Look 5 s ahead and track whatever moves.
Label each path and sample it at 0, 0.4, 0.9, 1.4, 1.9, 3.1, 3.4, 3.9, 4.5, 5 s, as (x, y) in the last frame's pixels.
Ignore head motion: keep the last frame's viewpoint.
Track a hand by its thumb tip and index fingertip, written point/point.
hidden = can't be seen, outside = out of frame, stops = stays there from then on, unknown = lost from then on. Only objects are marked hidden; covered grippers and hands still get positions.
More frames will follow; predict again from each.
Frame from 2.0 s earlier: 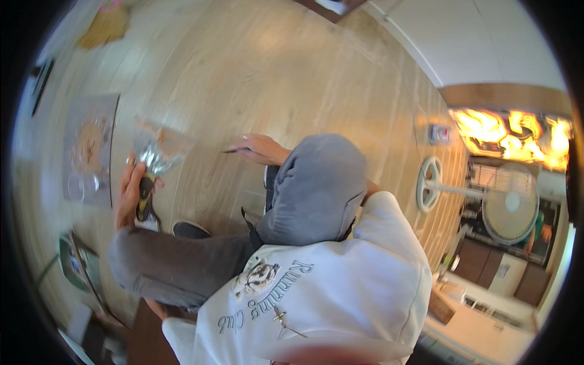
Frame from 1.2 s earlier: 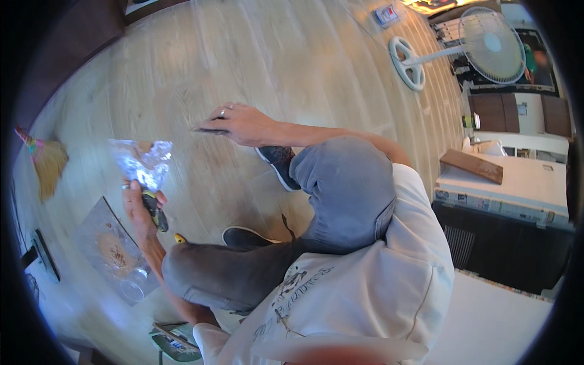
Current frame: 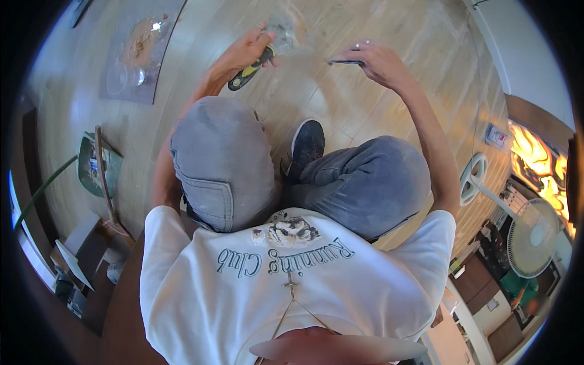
wide putty knife with black and yellow handle: (274, 44) (258, 52) (258, 55) (259, 57) (257, 59) (256, 63) (254, 62) (243, 73) (250, 84) (255, 76)
small dark flat scraper: (345, 62) (337, 86) (346, 69) (343, 82) (331, 103) (332, 97) (328, 105) (324, 98) (324, 88) (313, 83)
left hand: (277, 34)/(274, 33) (258, 38)/(250, 32) (251, 41)/(254, 53) (251, 42)/(256, 49) (251, 41)/(258, 48) (252, 50)/(257, 52) (249, 49)/(255, 52) (239, 63)/(244, 65) (244, 69)/(253, 69) (254, 63)/(253, 60)
right hand: (360, 59)/(335, 57) (349, 87)/(334, 75) (356, 79)/(343, 65) (352, 91)/(338, 78) (344, 105)/(329, 93) (340, 105)/(325, 92) (343, 110)/(329, 101) (329, 108)/(318, 96) (332, 91)/(313, 79) (331, 79)/(304, 76)

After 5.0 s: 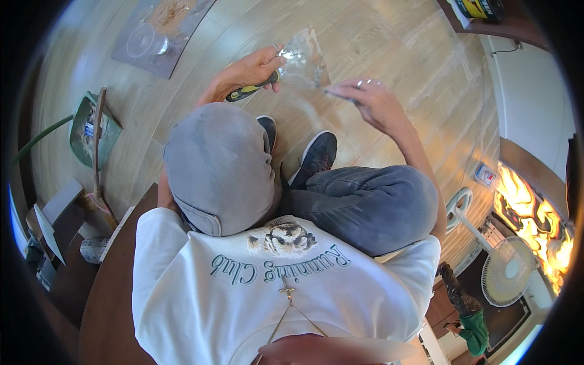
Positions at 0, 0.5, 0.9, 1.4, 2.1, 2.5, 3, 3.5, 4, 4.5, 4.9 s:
wide putty knife with black and yellow handle: (284, 72) (282, 72) (263, 61) (259, 70) (249, 85) (251, 88) (252, 91) (251, 90) (258, 89) (264, 78) (247, 67)
small dark flat scraper: (339, 93) (332, 84) (341, 26) (344, 31) (327, 37) (347, 20) (326, 36) (328, 38) (298, 79) (343, 83) (327, 77)
left hand: (287, 59)/(283, 55) (284, 57)/(280, 57) (264, 49)/(261, 53) (259, 55)/(253, 53) (247, 72)/(248, 70) (246, 79)/(249, 80) (247, 80)/(245, 74) (244, 80)/(249, 75) (254, 75)/(259, 87) (263, 63)/(262, 76) (245, 52)/(245, 60)
right hand: (357, 93)/(333, 85) (347, 80)/(326, 74) (348, 30)/(339, 22) (351, 33)/(340, 24) (339, 43)/(326, 32) (352, 25)/(343, 15) (332, 46)/(319, 34) (329, 41)/(321, 32) (305, 93)/(294, 77) (347, 92)/(332, 76) (335, 76)/(317, 70)

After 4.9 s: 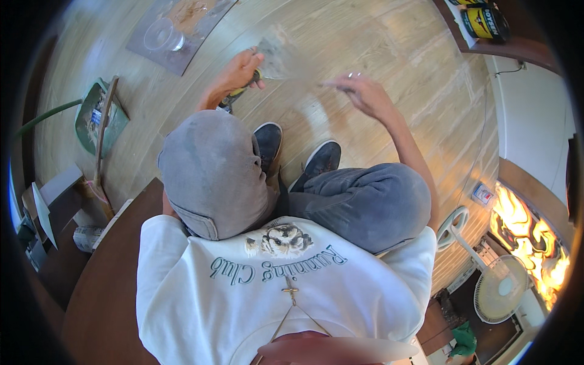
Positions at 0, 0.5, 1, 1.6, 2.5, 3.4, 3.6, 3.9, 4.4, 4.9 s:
wide putty knife with black and yellow handle: (263, 69) (243, 77) (240, 93) (204, 94) (232, 89) (257, 80) (239, 79) (235, 86) (235, 81) (275, 74)
small dark flat scraper: (339, 88) (320, 70) (331, 59) (315, 68) (309, 70) (310, 96) (322, 77) (303, 89) (300, 96) (347, 135)
left hand: (263, 55)/(262, 63) (239, 64)/(244, 72) (237, 83)/(244, 86) (197, 88)/(205, 88) (230, 80)/(227, 74) (258, 68)/(254, 69) (240, 68)/(238, 66) (234, 73)/(233, 70) (235, 68)/(237, 65) (280, 61)/(284, 58)
right hand: (346, 87)/(330, 80) (330, 73)/(319, 62) (333, 65)/(328, 56) (318, 78)/(306, 67) (305, 75)/(297, 64) (322, 92)/(301, 86) (327, 82)/(314, 74) (309, 89)/(299, 77) (305, 96)/(296, 90) (353, 147)/(346, 130)

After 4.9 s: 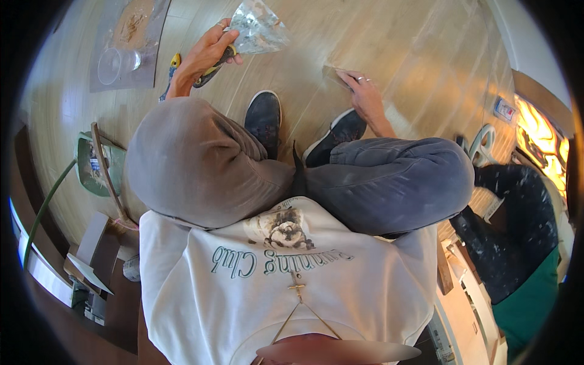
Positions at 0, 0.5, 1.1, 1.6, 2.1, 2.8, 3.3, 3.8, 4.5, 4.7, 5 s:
wide putty knife with black and yellow handle: (238, 44) (235, 62) (247, 72) (254, 72) (253, 73) (255, 73) (256, 75) (294, 75) (283, 59) (261, 60) (261, 66)
small dark flat scraper: (343, 77) (343, 84) (344, 58) (331, 83) (328, 76) (336, 88) (352, 94) (351, 85) (354, 94) (355, 89) (360, 93)
left hand: (236, 30)/(241, 24) (236, 47)/(240, 43) (245, 59)/(249, 54) (252, 60)/(255, 54) (252, 61)/(252, 55) (255, 60)/(256, 53) (255, 63)/(256, 58) (298, 61)/(304, 63) (288, 48)/(280, 37) (263, 46)/(254, 38) (261, 54)/(254, 46)
right hand: (354, 87)/(340, 72) (353, 88)/(336, 78) (353, 69)/(339, 56) (339, 91)/(326, 79) (339, 85)/(326, 74) (346, 98)/(333, 87) (356, 96)/(343, 91) (354, 92)/(341, 85) (367, 89)/(345, 89) (364, 89)/(345, 87) (365, 96)/(348, 92)

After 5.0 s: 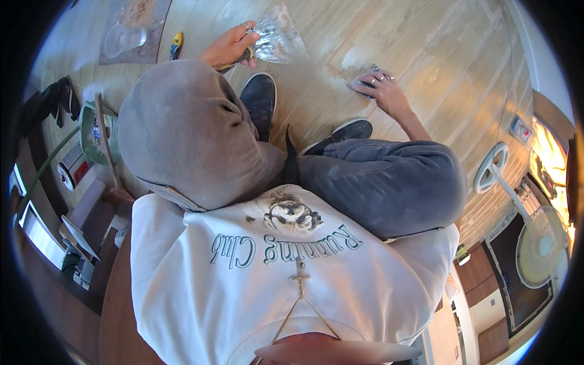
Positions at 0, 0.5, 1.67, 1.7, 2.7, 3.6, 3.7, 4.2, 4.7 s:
wide putty knife with black and yellow handle: (258, 49) (253, 52) (261, 59) (261, 60) (263, 57) (264, 59) (265, 56) (286, 44) (263, 34)
small dark flat scraper: (363, 85) (360, 89) (369, 107) (368, 109) (351, 92) (342, 87) (329, 93) (356, 52) (372, 35)
left hand: (257, 36)/(254, 30) (255, 37)/(257, 32) (263, 46)/(267, 39) (263, 46)/(267, 38) (265, 43)/(270, 37) (266, 44)/(274, 38) (264, 42)/(272, 37) (286, 28)/(296, 25) (262, 16)/(274, 12)
right hand: (369, 89)/(351, 83) (370, 91)/(351, 85) (371, 122)/(370, 101) (370, 124)/(369, 103) (352, 107)/(350, 86) (347, 98)/(346, 80) (332, 98)/(327, 82) (356, 67)/(351, 43) (368, 52)/(363, 28)

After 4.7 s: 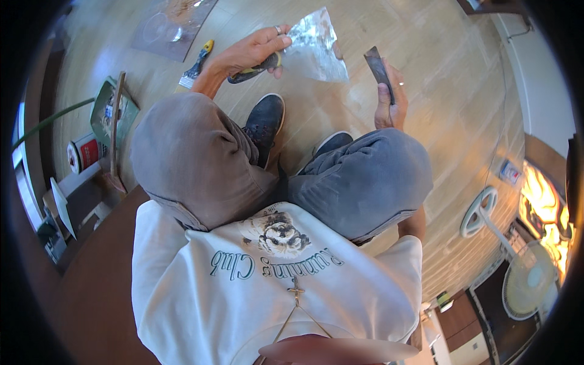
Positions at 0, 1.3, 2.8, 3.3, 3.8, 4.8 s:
wide putty knife with black and yellow handle: (290, 56) (220, 62) (214, 81) (212, 84) (229, 47) outside
small dark flat scraper: (378, 71) (297, 54) (284, 77) (276, 69) (272, 34) outside
left hand: (293, 40)/(302, 39) (213, 50)/(218, 48) (201, 74)/(206, 71) (203, 79)/(207, 75) (222, 34)/(237, 32) outside
right hand: (373, 85)/(372, 64) (309, 56)/(291, 49) (291, 75)/(275, 68) (277, 74)/(267, 70) (294, 36)/(264, 32) outside

